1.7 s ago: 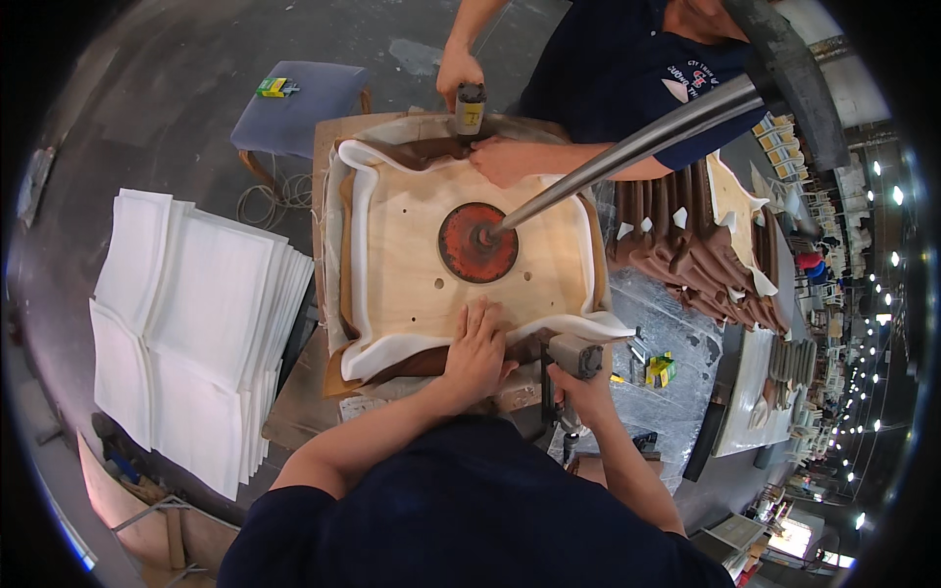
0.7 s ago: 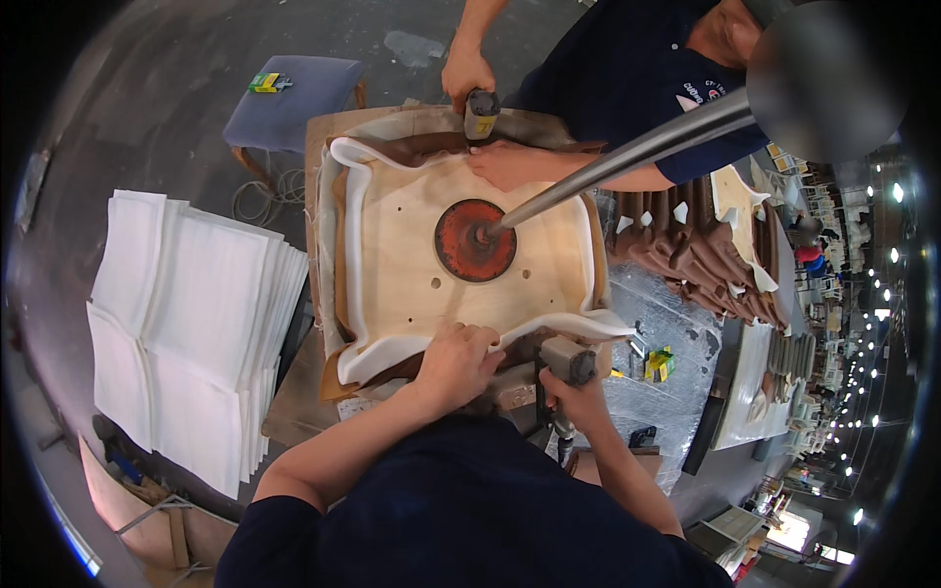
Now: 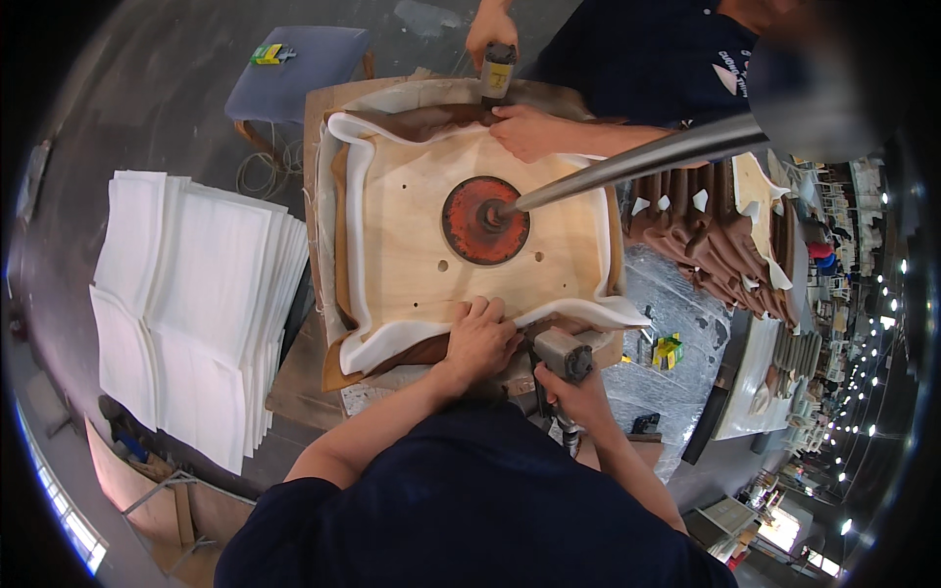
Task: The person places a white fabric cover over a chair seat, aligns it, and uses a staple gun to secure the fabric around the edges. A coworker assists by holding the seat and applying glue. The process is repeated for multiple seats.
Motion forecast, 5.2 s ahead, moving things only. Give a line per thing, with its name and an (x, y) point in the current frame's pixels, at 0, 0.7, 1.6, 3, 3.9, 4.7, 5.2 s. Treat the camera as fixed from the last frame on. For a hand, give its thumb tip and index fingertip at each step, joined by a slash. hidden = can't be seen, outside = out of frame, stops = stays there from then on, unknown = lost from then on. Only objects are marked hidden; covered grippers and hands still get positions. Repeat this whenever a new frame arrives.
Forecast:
grey pneumatic staple gun: (560, 356) (554, 340) (560, 343) (557, 345) (548, 354) (536, 353) (525, 367)
left hand: (518, 341)/(509, 335) (502, 356)/(488, 340) (509, 348)/(500, 338) (504, 346)/(493, 333) (494, 348)/(482, 331) (486, 340)/(481, 329) (487, 343)/(479, 331)
right hand: (537, 372)/(551, 333) (530, 356)/(540, 343) (535, 359)/(550, 335) (532, 359)/(541, 339) (520, 366)/(538, 335) (509, 367)/(522, 353) (499, 380)/(519, 343)

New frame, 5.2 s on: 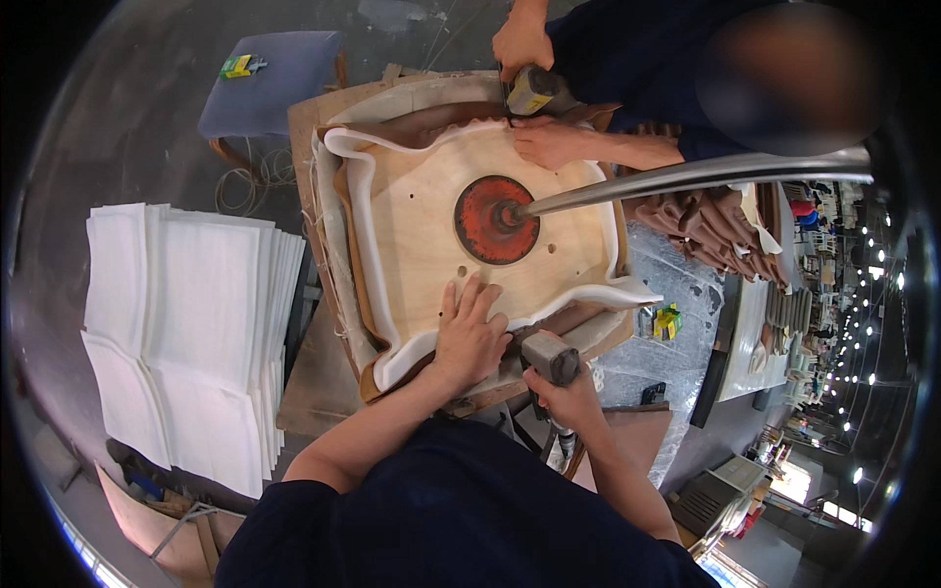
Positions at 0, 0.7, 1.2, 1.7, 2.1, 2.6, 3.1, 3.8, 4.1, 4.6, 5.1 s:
grey pneumatic staple gun: (548, 359) (556, 355) (541, 357) (540, 357) (539, 368) (531, 356) (532, 363) (534, 400) (525, 419) (553, 439) (534, 475)
left hand: (508, 339)/(498, 329) (497, 336)/(493, 328) (500, 333)/(496, 328) (498, 332)/(496, 328) (492, 335)/(492, 332) (488, 327)/(493, 315) (467, 358)/(477, 315) (474, 376)/(493, 347) (484, 383)/(494, 343) (386, 314)/(358, 274) (440, 392)/(440, 358)
right hand: (526, 375)/(539, 336) (529, 368)/(542, 335) (518, 374)/(532, 337) (516, 373)/(531, 342) (513, 382)/(528, 348) (505, 367)/(517, 356) (505, 374)/(513, 370) (507, 405)/(527, 379) (500, 427)/(518, 399) (528, 438)/(540, 427) (512, 486)/(531, 456)

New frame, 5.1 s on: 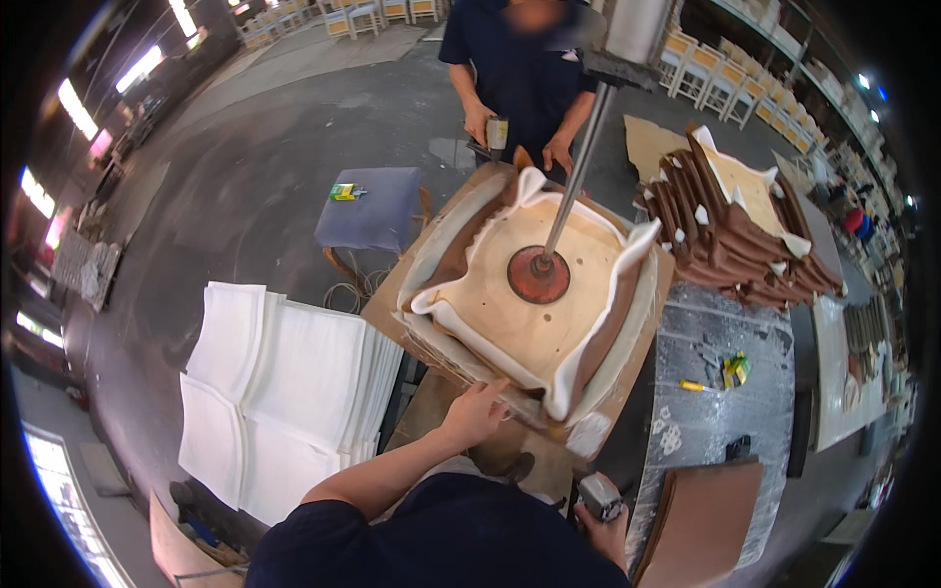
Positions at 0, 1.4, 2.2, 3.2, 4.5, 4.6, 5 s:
grey pneumatic staple gun: (597, 497) (606, 418) (609, 412) (616, 367) (611, 385) (603, 399) (597, 396)
left hand: (503, 408)/(503, 381) (577, 386)/(578, 377) (577, 381)/(572, 373) (583, 378)/(578, 368) (571, 335)/(568, 336) (556, 341)/(550, 342) (503, 381)/(497, 373)
right hand: (574, 507)/(594, 481) (588, 416)/(611, 396) (592, 413)/(612, 392) (598, 373)/(604, 378) (588, 391)/(599, 386) (581, 400)/(594, 390) (576, 400)/(596, 381)

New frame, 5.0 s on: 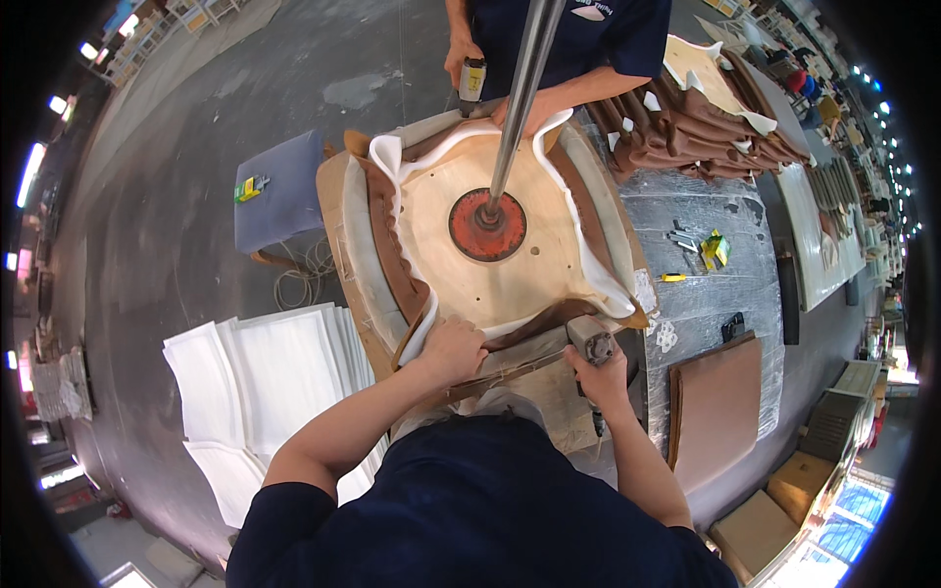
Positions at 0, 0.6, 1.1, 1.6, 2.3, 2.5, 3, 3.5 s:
grey pneumatic staple gun: (590, 340) (590, 338) (597, 344) (556, 346) (523, 340) (522, 336) (583, 365) (600, 328)
left hand: (484, 349)/(475, 342) (480, 352)/(469, 339) (493, 354)/(485, 345) (495, 345)/(489, 346) (495, 347)/(491, 347) (494, 345)/(490, 344) (532, 328)/(525, 309) (558, 324)/(555, 300)
right hand: (568, 350)/(584, 321) (567, 346)/(588, 318) (571, 351)/(591, 326) (530, 357)/(540, 354) (499, 350)/(509, 351) (498, 346)/(509, 347) (557, 368)/(563, 364) (577, 335)/(584, 336)

